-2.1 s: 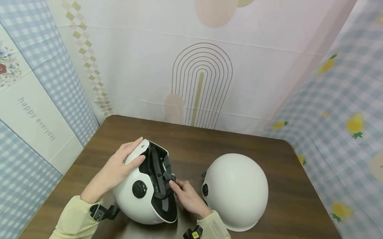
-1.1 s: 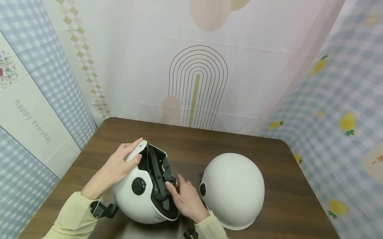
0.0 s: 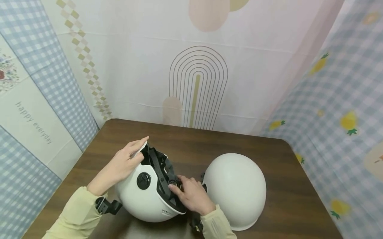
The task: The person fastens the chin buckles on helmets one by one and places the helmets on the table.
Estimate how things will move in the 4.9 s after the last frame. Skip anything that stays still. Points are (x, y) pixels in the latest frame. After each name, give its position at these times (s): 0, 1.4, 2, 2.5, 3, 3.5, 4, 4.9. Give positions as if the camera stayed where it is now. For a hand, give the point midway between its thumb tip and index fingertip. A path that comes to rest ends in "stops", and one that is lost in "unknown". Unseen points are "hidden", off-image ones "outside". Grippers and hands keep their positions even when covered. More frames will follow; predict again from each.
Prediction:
white helmet: (148, 185) (145, 183) (147, 180) (147, 179) stops
left hand: (147, 144) (147, 142) (135, 149) (127, 160) (127, 161) (126, 162) (125, 158) (124, 152)
right hand: (174, 180) (145, 173) (147, 168) (147, 168) (148, 167) (150, 163) (159, 159) (167, 159)

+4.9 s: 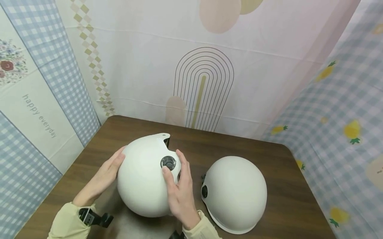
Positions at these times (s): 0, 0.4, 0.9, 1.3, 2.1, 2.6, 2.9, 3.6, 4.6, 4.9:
white helmet: (149, 176) (151, 175) (152, 176) (153, 177) (155, 180) (152, 187) stops
left hand: (127, 150) (130, 148) (131, 148) (133, 148) (134, 151) (136, 152) (137, 153) stops
right hand: (172, 158) (179, 156) (180, 158) (174, 160) (169, 164) (170, 171) (169, 170) (169, 170) (164, 165) (162, 164)

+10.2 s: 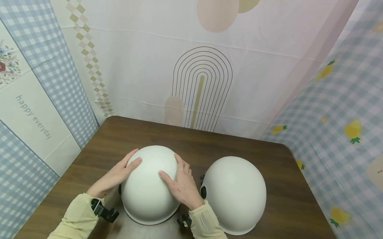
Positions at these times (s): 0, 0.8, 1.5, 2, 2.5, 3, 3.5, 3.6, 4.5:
left hand: (140, 153) (141, 152) (139, 151) (146, 155) (155, 154) (173, 154) (219, 180) (221, 181) (229, 170)
right hand: (170, 161) (170, 163) (170, 164) (180, 161) (203, 160) (224, 159) (253, 169) (255, 171) (264, 180)

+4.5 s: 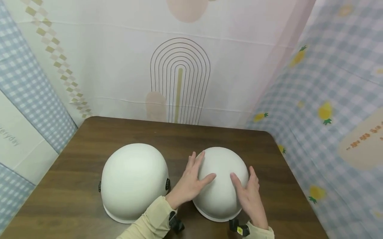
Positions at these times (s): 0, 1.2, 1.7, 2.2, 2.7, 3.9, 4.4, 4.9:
white helmet: (220, 183) (220, 184) (220, 184) (225, 185) (228, 185) (233, 185) stops
left hand: (211, 162) (216, 162) stops
right hand: (245, 169) (244, 171) (245, 171) (248, 170) (251, 169) (256, 167) (259, 168) (261, 168)

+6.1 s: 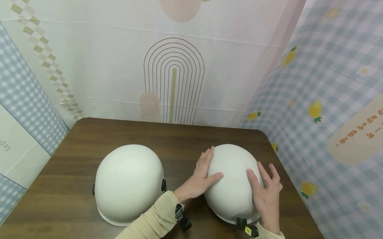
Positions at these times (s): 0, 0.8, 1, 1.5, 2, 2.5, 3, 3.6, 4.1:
right hand: (256, 166) (252, 166) (256, 168) (261, 168) (260, 169) (260, 169) (258, 166) (264, 167) (262, 166)

